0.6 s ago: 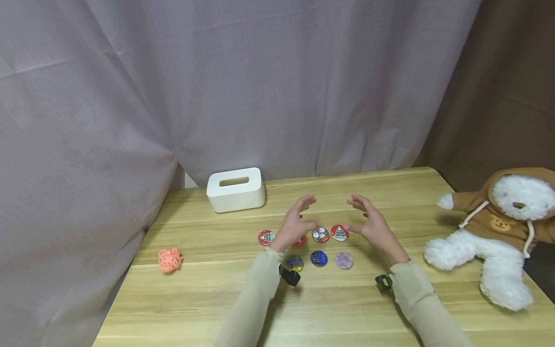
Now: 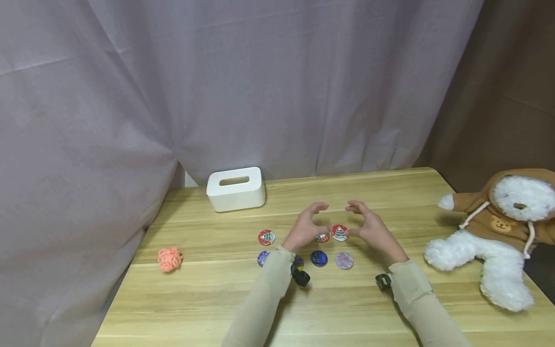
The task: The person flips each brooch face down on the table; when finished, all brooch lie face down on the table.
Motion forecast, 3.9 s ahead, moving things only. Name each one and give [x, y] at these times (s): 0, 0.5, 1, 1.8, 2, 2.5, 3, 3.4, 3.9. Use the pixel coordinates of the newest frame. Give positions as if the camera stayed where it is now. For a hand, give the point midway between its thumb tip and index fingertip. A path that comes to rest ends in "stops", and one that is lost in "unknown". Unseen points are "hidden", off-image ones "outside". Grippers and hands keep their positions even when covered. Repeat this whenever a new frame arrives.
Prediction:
left hand: [338, 217] [346, 228] [348, 231] [348, 235] [349, 235] [347, 231] stops
right hand: [356, 215] [351, 228] [352, 231] [352, 233] [354, 232] [356, 230] stops

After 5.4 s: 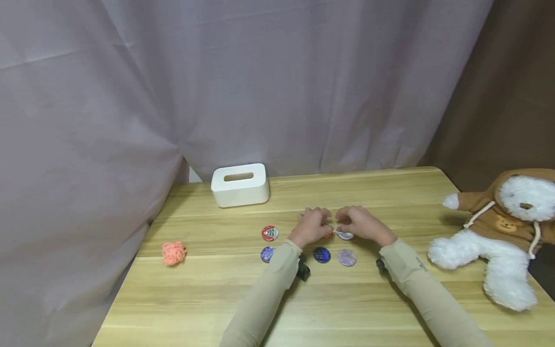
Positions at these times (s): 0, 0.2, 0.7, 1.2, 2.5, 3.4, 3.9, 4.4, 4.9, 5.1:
left hand: [341, 222] [340, 221] [333, 226] [329, 234] [327, 231] [328, 227] [329, 229] [327, 233] [327, 226] [325, 223]
right hand: [345, 223] [342, 223] [337, 228] [338, 231] [337, 227] [335, 225] [335, 228] [336, 230] [332, 226] [329, 223]

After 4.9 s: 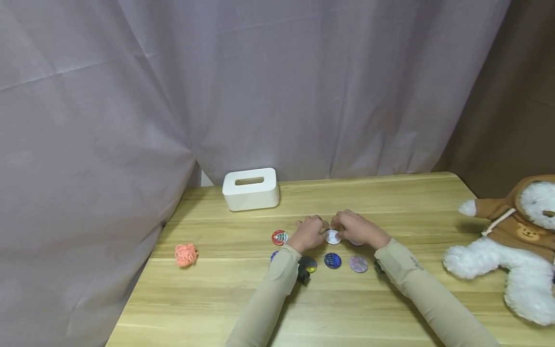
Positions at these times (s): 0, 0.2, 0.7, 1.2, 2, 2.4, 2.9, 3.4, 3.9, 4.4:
left hand: [337, 231] [335, 228] [326, 226] [317, 234] [315, 241] stops
right hand: [343, 231] [339, 228] [330, 226] [324, 233] [325, 239] stops

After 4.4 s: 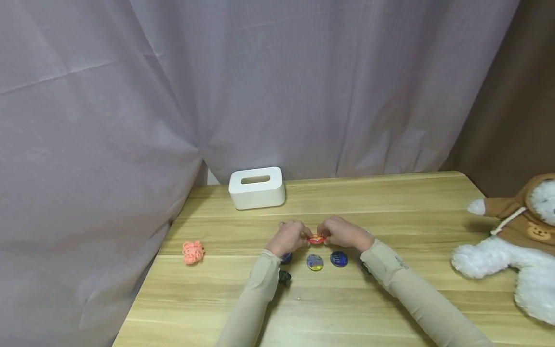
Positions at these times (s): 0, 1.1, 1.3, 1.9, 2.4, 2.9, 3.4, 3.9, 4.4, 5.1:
left hand: [320, 240] [320, 231] [319, 231] [321, 235] [321, 237] [319, 232] [306, 220] [293, 221] [288, 228] [289, 238]
right hand: [332, 240] [329, 235] [329, 235] [328, 234] [330, 237] [325, 232] [313, 222] [300, 224] [299, 235] [299, 238]

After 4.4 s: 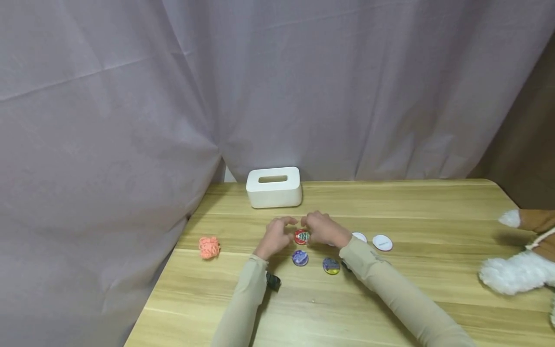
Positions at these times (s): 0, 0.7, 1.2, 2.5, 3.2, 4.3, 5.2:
left hand: [304, 229] [305, 239] [304, 238] [310, 230] stops

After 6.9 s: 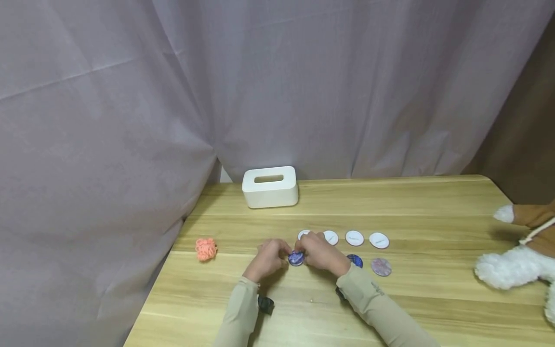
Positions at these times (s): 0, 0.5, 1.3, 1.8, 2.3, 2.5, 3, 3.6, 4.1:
left hand: [298, 259] [301, 260] [303, 250] [306, 249] [307, 251] [308, 254] [310, 255] [309, 251] [311, 239]
right hand: [311, 257] [311, 256] [316, 250] [318, 248] [317, 251] [318, 253] [317, 257] [319, 253] [325, 240]

